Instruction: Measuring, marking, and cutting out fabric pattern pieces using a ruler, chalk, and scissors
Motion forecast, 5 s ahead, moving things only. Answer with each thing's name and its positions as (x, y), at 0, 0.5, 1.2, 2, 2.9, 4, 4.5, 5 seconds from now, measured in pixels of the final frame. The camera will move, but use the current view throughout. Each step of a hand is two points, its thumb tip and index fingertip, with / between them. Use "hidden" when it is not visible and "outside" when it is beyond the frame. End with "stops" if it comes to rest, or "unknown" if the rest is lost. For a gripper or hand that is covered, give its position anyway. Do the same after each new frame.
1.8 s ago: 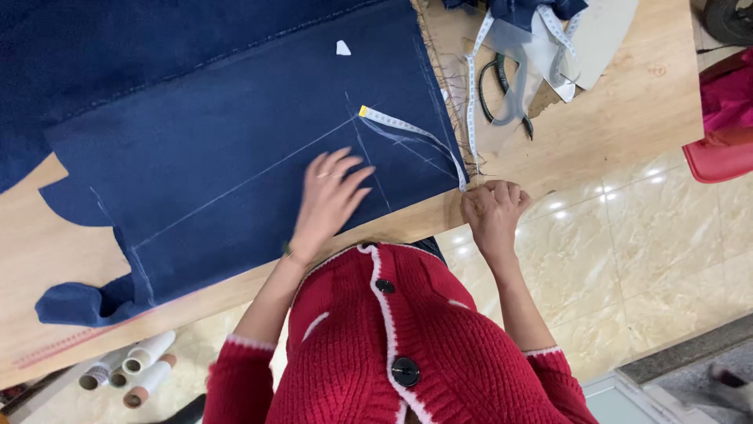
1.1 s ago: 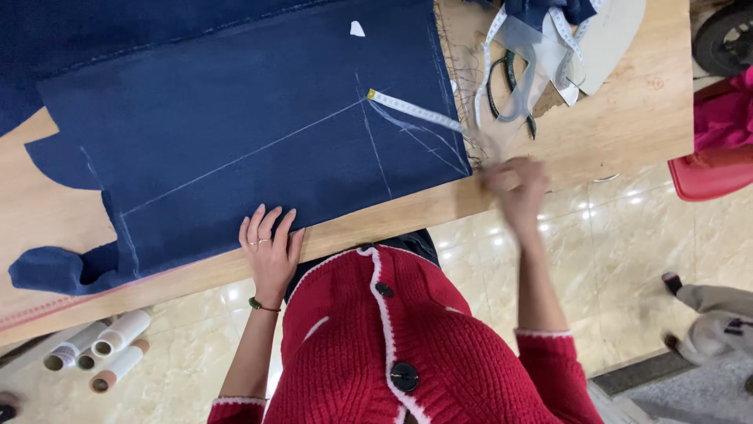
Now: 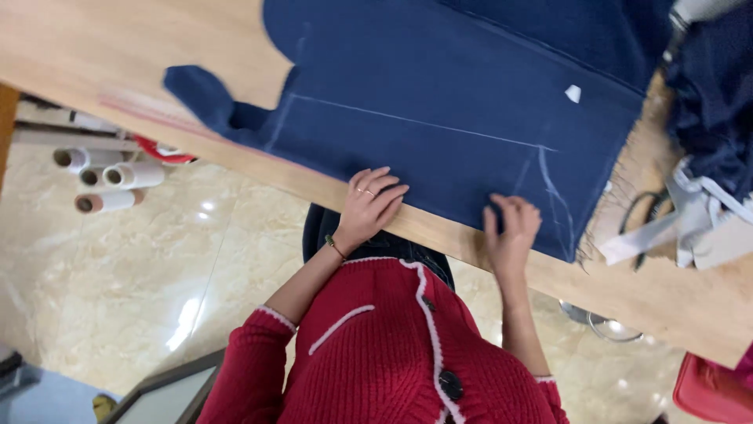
clear ruler with red markings: (188, 127) (214, 139) (249, 161) (514, 198) (613, 388) (515, 224) stops
left hand: (402, 199)/(408, 188) (236, 154)/(225, 141) (242, 168)/(219, 139) (464, 208)/(488, 175) (521, 335)/(547, 317) (511, 217)/(531, 183) stops
right hand: (489, 210)/(491, 198) (332, 222)/(322, 202) (333, 203)/(331, 179) (474, 288)/(498, 272) outside/(615, 408) (462, 294)/(489, 279) stops

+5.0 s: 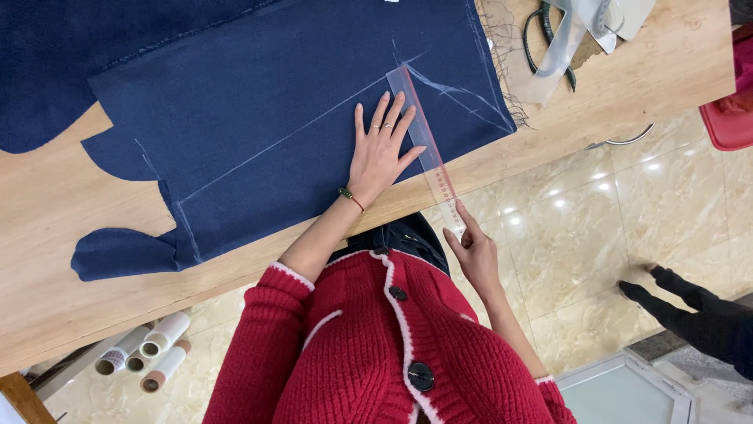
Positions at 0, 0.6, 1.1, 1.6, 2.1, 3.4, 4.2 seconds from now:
clear ruler with red markings: (426, 151) (515, 90) outside outside stops
large black tailor's scissors: (546, 38) (546, 38) (546, 38) (546, 38) (547, 40) (610, 178) (564, 205)
left hand: (425, 147)/(415, 109) (427, 148)/(415, 99) (473, 167)/(466, 122) (495, 133)/(497, 129) (465, 109)/(465, 110) (553, 131)/(558, 109) (508, 142)/(508, 134)
right hand: (447, 233)/(457, 203) (511, 191)/(532, 160) outside (572, 79)/(582, 68) (549, 55)/(568, 30) (615, 216)/(599, 180) (590, 216)/(553, 207)

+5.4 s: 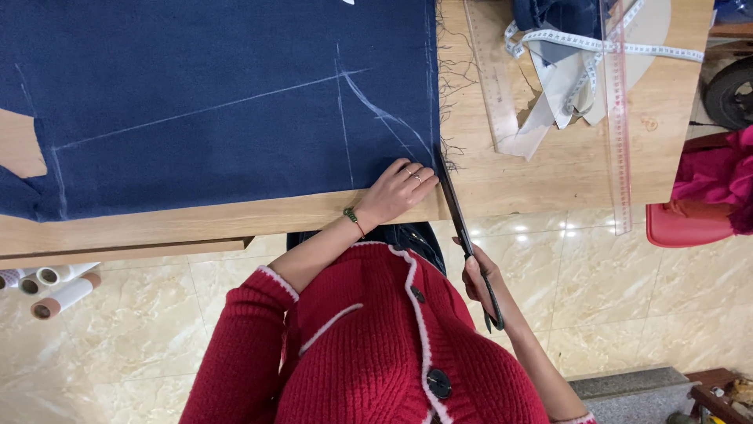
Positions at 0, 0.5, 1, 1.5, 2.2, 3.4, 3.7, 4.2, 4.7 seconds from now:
large black tailor's scissors: (466, 241) (473, 230) (481, 216) (484, 204) (489, 183) (480, 152) (477, 148) (471, 146) (453, 147)
right hand: (469, 256)/(453, 243) (476, 239)/(459, 227) (487, 226)/(469, 225) (493, 213)/(476, 223) (498, 191)/(497, 211) (485, 163)/(500, 178) (476, 161)/(493, 173) (472, 158)/(483, 169) (454, 158)/(470, 175)

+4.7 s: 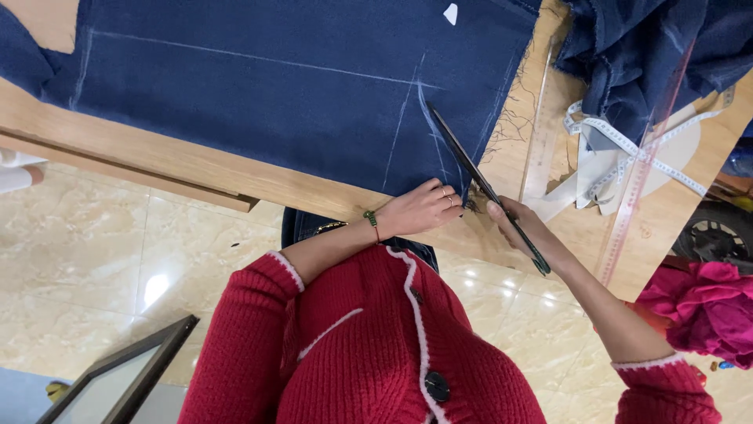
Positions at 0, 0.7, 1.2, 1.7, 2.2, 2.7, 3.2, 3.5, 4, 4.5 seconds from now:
large black tailor's scissors: (488, 191) (479, 189) (464, 184) (453, 183) (444, 180) (443, 181) (477, 164) (500, 119) (506, 78) (506, 78)
left hand: (456, 213)/(454, 212) (427, 194)/(445, 180) (426, 196)/(443, 188) (422, 195)/(437, 192) (422, 194)/(437, 192) (424, 193)/(437, 192) (433, 161)/(436, 121) (437, 164)/(432, 109) stops
right hand: (488, 201)/(493, 221) (474, 203)/(483, 223) (465, 196)/(463, 219) (447, 192)/(445, 214) (438, 187)/(436, 212) (442, 189)/(433, 214) (487, 171)/(468, 177) (516, 132)/(502, 145) (525, 86)/(498, 89) (520, 90)/(507, 82)

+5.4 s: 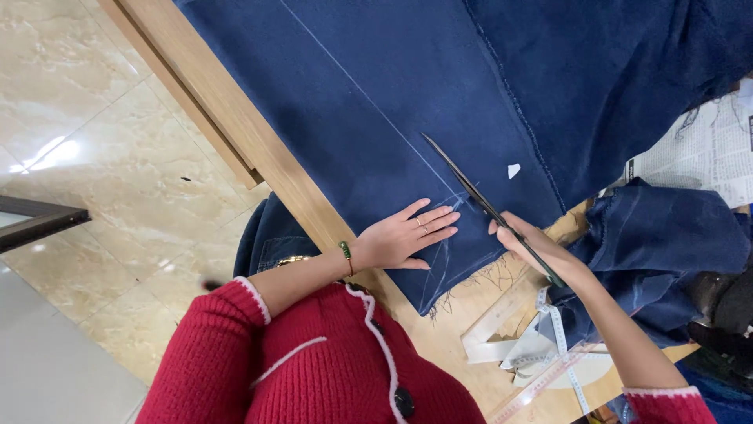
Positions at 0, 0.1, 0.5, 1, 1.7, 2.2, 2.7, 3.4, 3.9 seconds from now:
large black tailor's scissors: (494, 214) (490, 211) (486, 205) (471, 188) (451, 162) (432, 141) (413, 119) (385, 92) (361, 66)
left hand: (431, 268)/(456, 228) (431, 268)/(455, 229) (430, 269)/(455, 228) (428, 267)/(454, 226) (426, 266)/(450, 226) (423, 265)/(448, 225) (422, 264)/(445, 225) stops
right hand: (496, 226)/(487, 230) (492, 220)/(485, 220) (485, 216)/(483, 211) (475, 199)/(480, 212) (446, 173)/(452, 187) (431, 153)/(440, 171) (422, 134)/(427, 152) (387, 105)/(395, 125) (365, 77)/(377, 102)

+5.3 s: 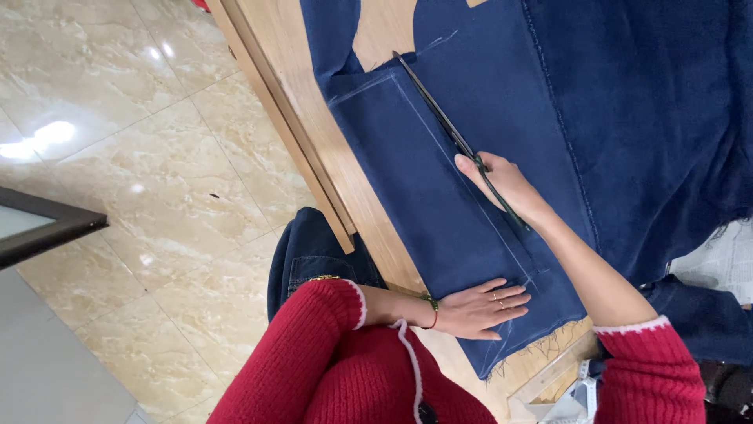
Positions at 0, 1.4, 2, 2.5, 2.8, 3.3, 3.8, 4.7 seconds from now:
large black tailor's scissors: (464, 146) (365, 278) (265, 136) (255, 126) (274, 107) (270, 117) (286, 99) (245, 121)
small rounded navy fabric scrap: (332, 33) outside (321, 7) (321, 1) outside outside outside outside
left hand: (499, 337)/(524, 310) (339, 83)/(346, 53) (307, 79)/(331, 75) (320, 56)/(331, 67) (319, 57)/(328, 67) (320, 56)/(328, 64) (315, 55)/(326, 64) outside
right hand: (457, 156)/(477, 182) (360, 320)/(348, 263) (259, 151)/(259, 124) (246, 123)/(272, 122) (256, 102)/(281, 104) (251, 121)/(257, 107) (271, 105)/(260, 89) (221, 123)/(224, 114)

